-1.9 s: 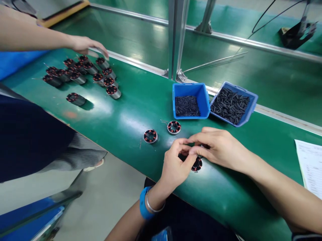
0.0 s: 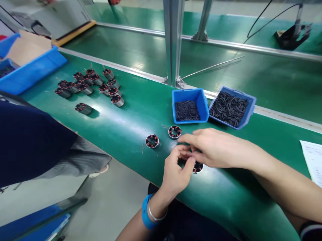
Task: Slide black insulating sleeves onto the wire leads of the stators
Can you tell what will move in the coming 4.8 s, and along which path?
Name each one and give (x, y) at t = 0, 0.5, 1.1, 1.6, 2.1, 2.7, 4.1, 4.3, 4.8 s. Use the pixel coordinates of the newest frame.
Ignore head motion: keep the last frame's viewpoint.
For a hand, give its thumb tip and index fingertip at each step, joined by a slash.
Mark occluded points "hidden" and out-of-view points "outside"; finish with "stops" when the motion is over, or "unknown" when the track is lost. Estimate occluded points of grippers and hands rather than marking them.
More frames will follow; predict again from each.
metal stator with copper windings: (197, 166) (203, 169) (208, 166) (233, 137) (187, 61) (223, 58) stops
metal stator with copper windings: (212, 152) (212, 152) (211, 150) (235, 119) (194, 60) (231, 56) stops
metal stator with copper windings: (175, 132) (175, 132) (175, 132) (175, 132) (175, 132) (197, 154) (201, 159) stops
left hand: (193, 158)/(192, 150) (202, 177)/(197, 157) (210, 176)/(203, 155) (164, 170)/(164, 166) (149, 150)/(143, 136) (183, 158)/(194, 150) (204, 166)/(197, 132) (204, 158)/(198, 140) (205, 149)/(207, 150)
right hand: (193, 151)/(182, 147) (219, 112)/(213, 108) (209, 159)/(215, 162) (228, 131)/(237, 127) (180, 50)/(198, 53) (194, 147)/(192, 151) (223, 106)/(219, 107) (220, 105)/(219, 106) (214, 143)/(215, 147)

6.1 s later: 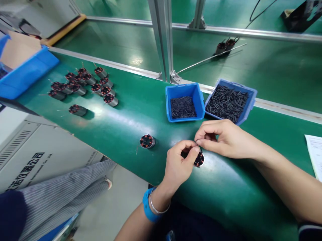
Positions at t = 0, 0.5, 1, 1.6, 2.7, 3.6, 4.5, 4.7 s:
metal stator with copper windings: (197, 158) (197, 158) (197, 159) (197, 159) (201, 166) stops
metal stator with copper windings: (147, 141) (147, 141) (147, 141) (147, 141) (173, 146) (180, 155) (183, 157) (184, 157)
black insulating sleeve: hidden hidden hidden hidden hidden hidden (203, 119) (186, 143)
left hand: (197, 147)/(198, 149) (197, 149)/(198, 150) (191, 152)/(192, 149) (191, 153)/(191, 151) (167, 154)/(167, 140) (186, 155)/(172, 136) (185, 147)/(189, 144) (186, 147)/(188, 145)
right hand: (199, 143)/(199, 145) (218, 108)/(214, 104) (208, 121)/(203, 120) (191, 149)/(181, 148) (168, 152)/(159, 137) (217, 102)/(213, 98) (205, 120)/(200, 115) (187, 142)/(179, 140)

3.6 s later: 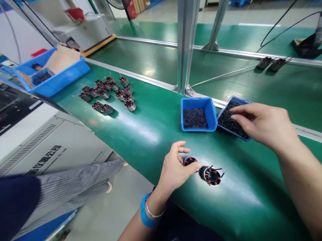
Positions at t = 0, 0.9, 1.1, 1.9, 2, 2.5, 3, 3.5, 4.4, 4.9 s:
black insulating sleeve: hidden (217, 130) (199, 151) (197, 156) (197, 156) hidden hidden hidden hidden hidden
left hand: (197, 163)/(184, 143) (197, 155)/(201, 153) (197, 156)/(200, 154) (195, 158)/(197, 157) (194, 161)/(193, 152) (193, 157)/(195, 155) (193, 155)/(195, 157) (193, 155)/(195, 159) (188, 157)/(191, 151) (189, 157)/(190, 154)
right hand: (231, 116)/(226, 112) (220, 131)/(215, 127) (201, 150)/(193, 148) (198, 140)/(201, 145) (197, 139)/(197, 142) (197, 148)/(195, 145) (191, 150)/(191, 152) (192, 151)/(191, 153) (234, 114)/(233, 116) (192, 150)/(189, 152)

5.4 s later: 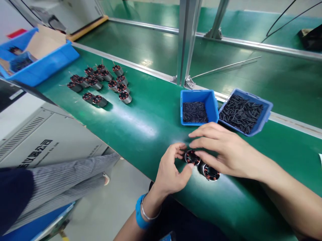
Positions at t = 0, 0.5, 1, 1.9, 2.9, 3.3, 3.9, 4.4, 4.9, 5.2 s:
metal stator with copper windings: (210, 171) (206, 167) (226, 50) (233, 63) stops
metal stator with copper windings: (192, 158) (193, 160) (225, 47) (215, 63) stops
metal stator with copper windings: hidden hidden hidden (157, 128) (196, 165) (196, 165) (196, 166) (192, 168) (193, 169) (195, 170)
metal stator with copper windings: hidden hidden hidden (165, 118) (168, 127) stops
short black insulating sleeve: hidden hidden hidden hidden (207, 151) (206, 152) (205, 156) (196, 160) hidden hidden
left hand: (191, 164)/(187, 145) (191, 172)/(187, 147) (129, 89)/(113, 75) (162, 138)/(166, 120) (203, 165)/(205, 155) (202, 166)/(204, 155) (202, 168)/(205, 157) (197, 173)/(191, 148) (199, 175)/(193, 155) (195, 173)/(193, 157)
right hand: (200, 154)/(191, 151) (199, 160)/(198, 163) (223, 27)/(237, 60) (198, 116)/(196, 117) (209, 152)/(206, 143) (208, 151)/(205, 144) (209, 156)/(204, 155) (200, 160)/(199, 163) (203, 171)/(194, 170) (203, 139)/(190, 133)

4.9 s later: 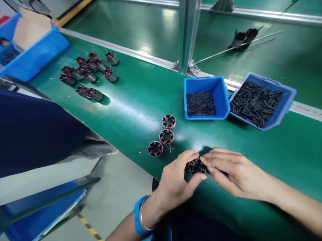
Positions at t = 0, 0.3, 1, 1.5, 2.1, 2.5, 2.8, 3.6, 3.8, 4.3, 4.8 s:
metal stator with copper windings: (197, 166) (199, 169) (204, 169) stops
metal stator with copper windings: (167, 137) (167, 137) (188, 148) (190, 152) (193, 154) (192, 153) (192, 154) (192, 153) (192, 153) (193, 153) (190, 154)
left hand: (203, 174)/(197, 153) (199, 172)/(197, 156) (191, 153)/(189, 153) (198, 154)/(198, 140) (208, 168)/(207, 164) (207, 167)/(208, 164) (207, 167)/(208, 163) (205, 166)/(209, 162) (205, 166)/(208, 163) (205, 166)/(208, 163) (206, 173)/(203, 160)
right hand: (209, 170)/(199, 168) (209, 135)/(194, 129) (200, 99)/(197, 98) (211, 145)/(207, 147) (212, 160)/(208, 165) (214, 160)/(215, 163) (216, 160)/(207, 161) (211, 154)/(211, 160) (215, 155)/(206, 155) (215, 156)/(208, 158) (207, 157)/(206, 161)

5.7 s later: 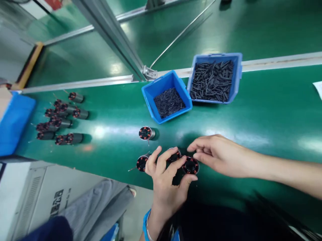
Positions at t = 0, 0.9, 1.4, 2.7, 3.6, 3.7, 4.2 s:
left hand: (193, 168)/(186, 159) (191, 170)/(186, 158) (181, 159)/(183, 147) (180, 158)/(183, 146) (180, 158)/(183, 146) (180, 158)/(183, 146) (182, 149)/(185, 146)
right hand: (195, 154)/(191, 157) (199, 152)/(191, 152) (191, 144)/(185, 140) (190, 145)/(186, 145) stops

